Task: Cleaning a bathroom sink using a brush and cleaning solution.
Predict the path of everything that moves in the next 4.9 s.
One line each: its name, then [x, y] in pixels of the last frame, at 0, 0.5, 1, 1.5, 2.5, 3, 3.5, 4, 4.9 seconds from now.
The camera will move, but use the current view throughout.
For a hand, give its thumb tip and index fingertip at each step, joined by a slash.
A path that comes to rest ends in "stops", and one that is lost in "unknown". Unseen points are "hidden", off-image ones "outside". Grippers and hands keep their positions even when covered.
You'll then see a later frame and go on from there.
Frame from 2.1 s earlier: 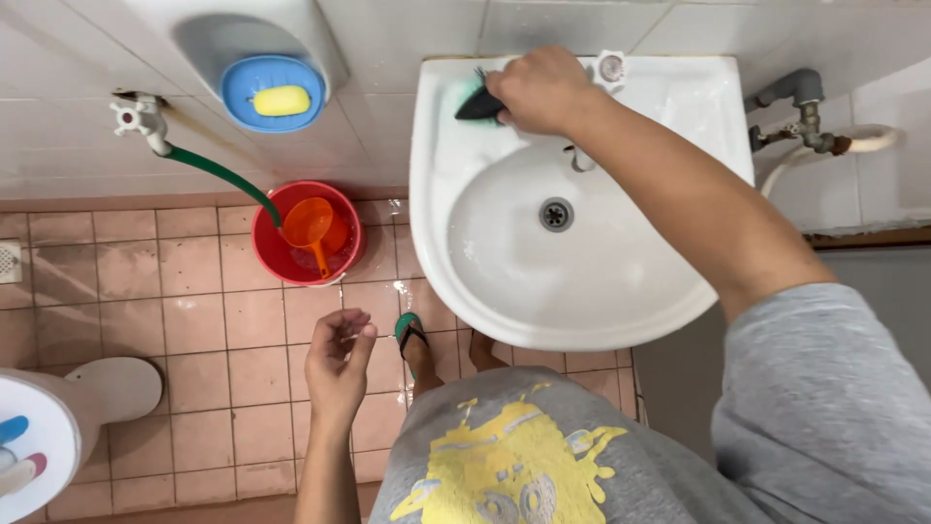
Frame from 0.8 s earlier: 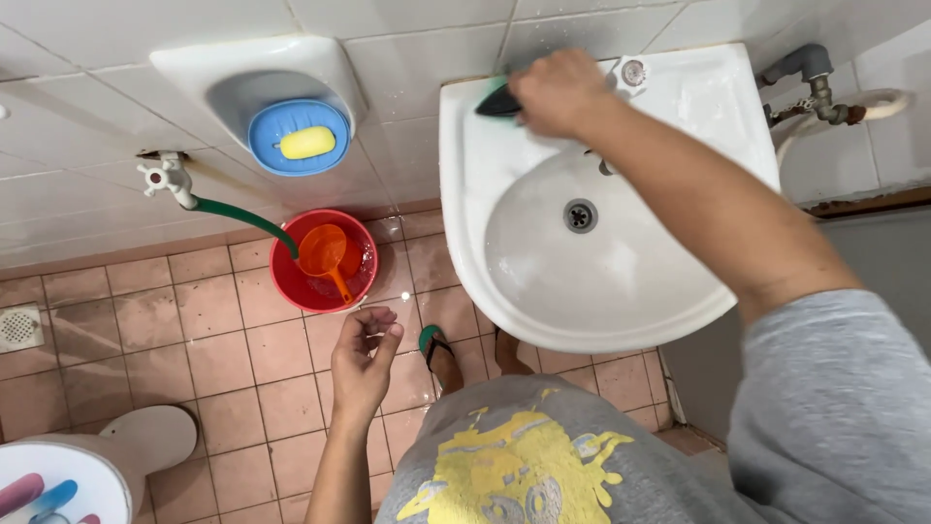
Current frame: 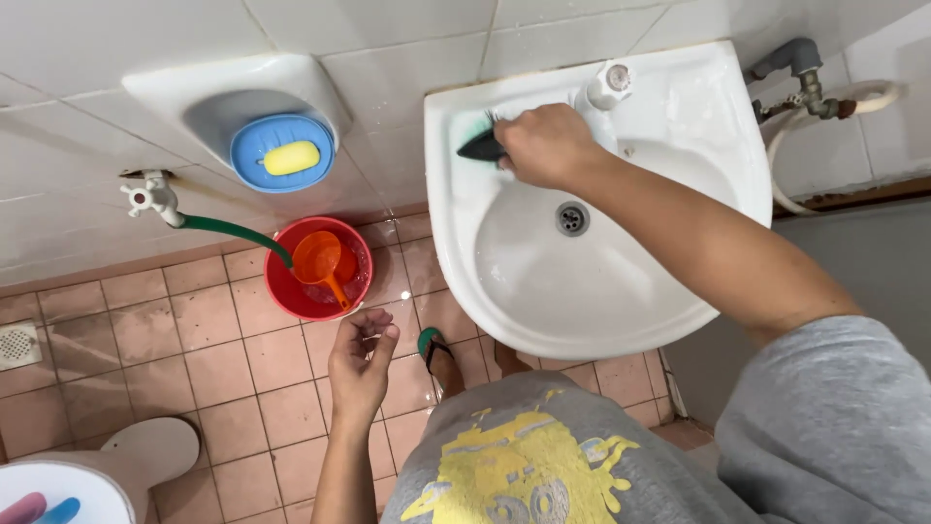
black scrub brush with green-tipped bristles: [492, 141] [492, 70] [494, 17] outside [407, 55] [487, 89] [496, 132] [479, 143] [565, 279]
left hand: [394, 328]/[382, 311] [384, 327]/[374, 315] [383, 329]/[374, 317] [378, 326]/[367, 313] [390, 324]/[380, 312] [396, 331]/[386, 319] [393, 344]/[383, 332] [395, 355]/[383, 341] [428, 348]/[416, 335]
right hand: [508, 152]/[519, 127] [485, 100]/[508, 86] [492, 52]/[515, 46] [481, 24]/[495, 5] [427, 87]/[423, 88] [489, 113]/[506, 102] [505, 160]/[515, 143] [491, 171]/[497, 153] [572, 296]/[579, 282]

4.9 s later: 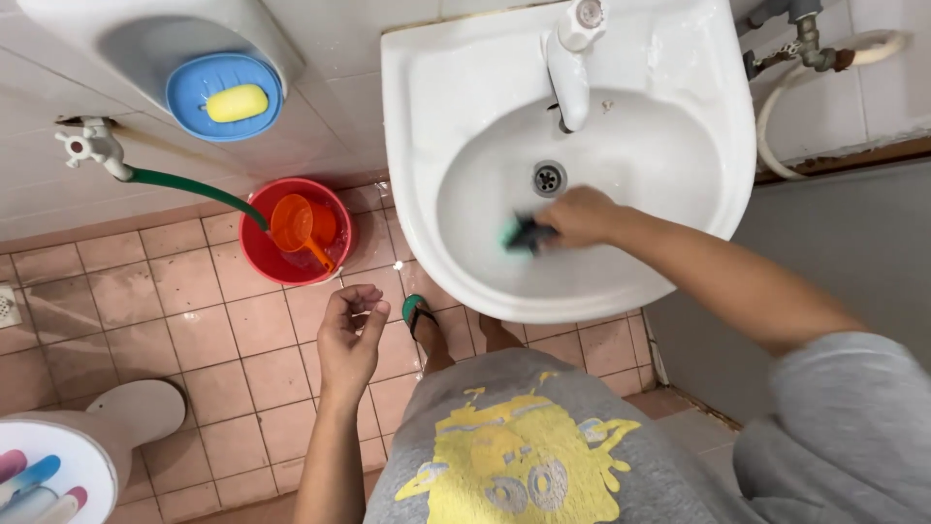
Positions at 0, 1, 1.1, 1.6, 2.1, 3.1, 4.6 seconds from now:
black scrub brush with green-tipped bristles: [535, 233] [577, 171] [570, 177] [577, 181] [495, 209] [583, 131] [535, 135]
left hand: [385, 306]/[372, 292] [427, 295]/[416, 280] [429, 293]/[419, 280] [437, 294]/[425, 280] [429, 291]/[417, 278] [407, 294]/[396, 280] [430, 288]/[419, 274]
right hand: [542, 249]/[550, 235] [586, 186]/[587, 192] [594, 184]/[592, 187] [582, 191]/[586, 174] [491, 222]/[504, 209] [583, 125]/[577, 137] [547, 127]/[532, 147]

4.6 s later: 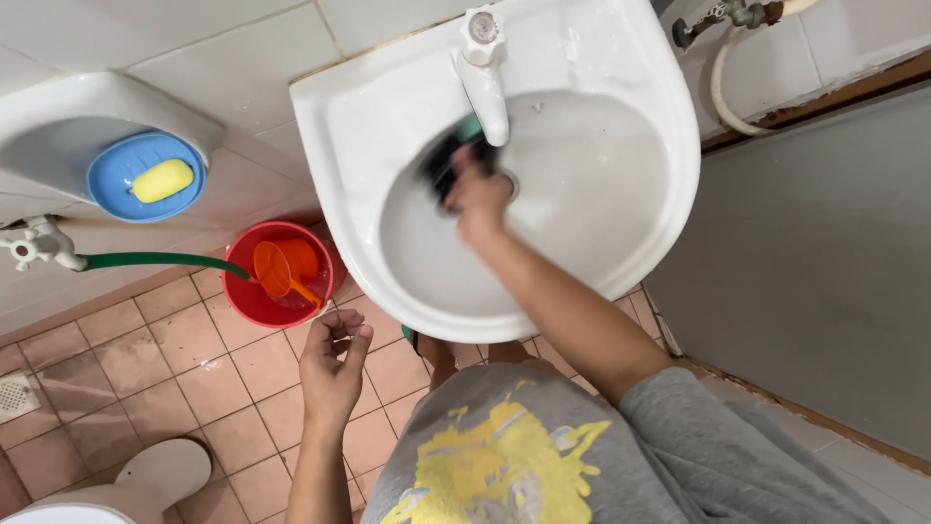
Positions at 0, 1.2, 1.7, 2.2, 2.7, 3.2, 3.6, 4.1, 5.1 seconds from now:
black scrub brush with green-tipped bristles: [457, 157] [524, 217] [508, 186] [454, 207] [567, 226] [576, 239] [527, 254] [624, 34] [524, 178]
white plastic swivel faucet: [483, 79] [483, 79] [483, 79] [483, 79] [483, 79] [483, 79] [483, 79] [483, 79] [508, 88]
left hand: [366, 330]/[354, 318] [392, 326]/[378, 318] [385, 341]/[371, 333] [358, 372]/[344, 365] [328, 386]/[314, 378] [319, 381]/[306, 369] [322, 377]/[308, 364] [375, 333]/[359, 321] [526, 58]/[511, 29]
right hand: [466, 148]/[457, 169] [512, 226]/[516, 209] [526, 197]/[528, 189] [462, 228]/[473, 214] [555, 241]/[568, 220] [562, 252]/[575, 230] [521, 269]/[534, 248] [607, 62]/[628, 34] [541, 173]/[533, 161]

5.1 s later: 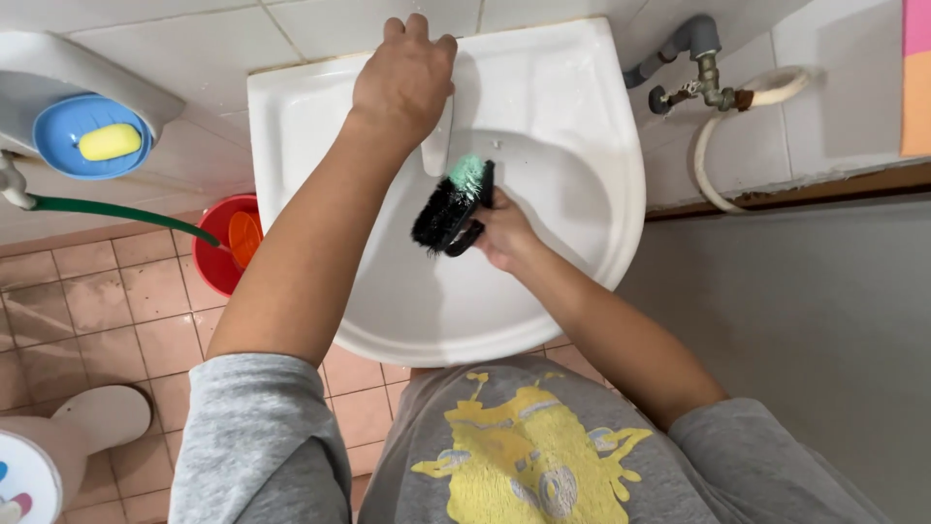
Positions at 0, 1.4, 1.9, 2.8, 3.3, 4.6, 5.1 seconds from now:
black scrub brush with green-tipped bristles: [454, 207] [569, 59] [557, 104] [496, 44] [585, 30] [505, 94] [484, 138]
left hand: [445, 91]/[433, 59] [398, 138]/[374, 67] [367, 297]/[352, 268] [342, 278]/[332, 279] [349, 274]/[335, 285] [352, 272]/[343, 288] [342, 272]/[333, 287]
right hand: [472, 204]/[466, 191] [569, 82]/[584, 40] [576, 125]/[571, 95] [510, 67]/[511, 53] [585, 57]/[590, 47] [487, 86]/[516, 69] [463, 106]/[485, 106]

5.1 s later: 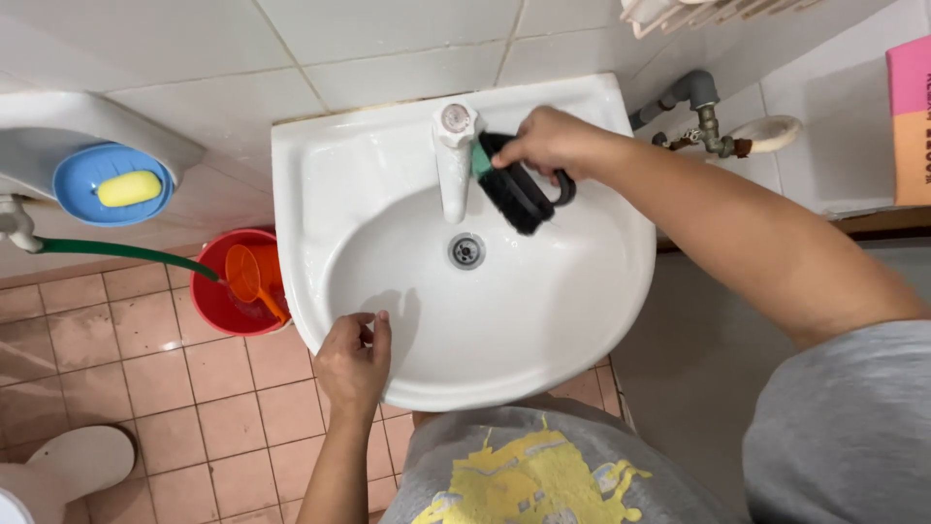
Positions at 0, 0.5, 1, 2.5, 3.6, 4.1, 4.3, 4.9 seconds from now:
black scrub brush with green-tipped bristles: [516, 180] [500, 144] [503, 190] [485, 169] [510, 132] [514, 154] [520, 176] [461, 203]
right hand: [497, 151]/[517, 151] [485, 127]/[507, 132] [488, 160]/[507, 164] [480, 197]/[499, 193] [503, 117]/[523, 127] [493, 134]/[519, 132] [501, 168]/[518, 160] [470, 219]/[485, 191]

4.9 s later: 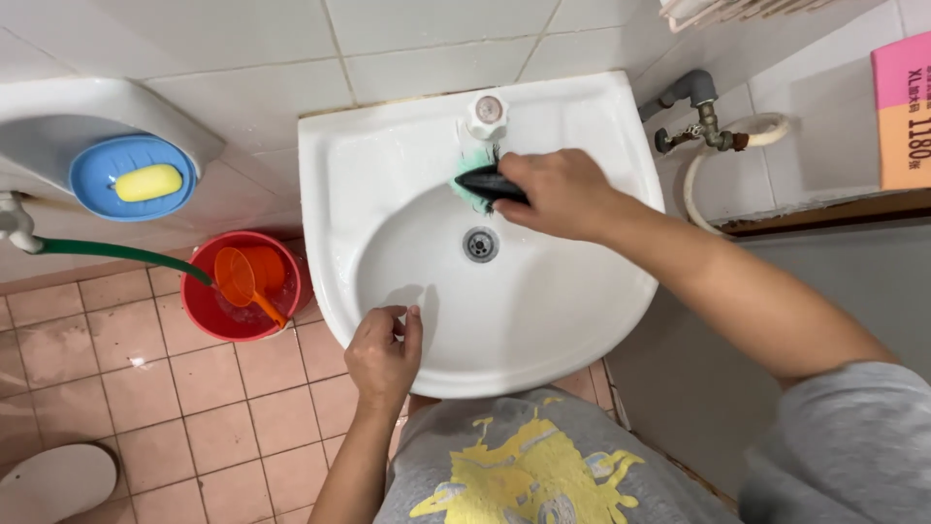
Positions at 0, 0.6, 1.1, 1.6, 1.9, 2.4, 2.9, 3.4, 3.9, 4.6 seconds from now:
black scrub brush with green-tipped bristles: [495, 182] [525, 220] [440, 154] [441, 118] [442, 167] [441, 171] [447, 131] [456, 137] [458, 131] [406, 157]
left hand: [412, 304]/[402, 318] [435, 322]/[427, 307] [434, 173]/[418, 145] [445, 116]/[437, 103] [445, 117]/[445, 114] [431, 134]/[430, 124] [451, 106]/[450, 94] [456, 104]/[456, 99] [458, 101]/[458, 95] [399, 141]/[388, 116]
right hand: [504, 197]/[517, 170] [518, 220]/[538, 210] [436, 251]/[426, 208] [503, 269]/[498, 253] [514, 275]/[509, 254] [537, 278]/[532, 262] [541, 275]/[536, 259] [539, 274]/[535, 258] [534, 274]/[531, 258] [503, 180]/[518, 150]

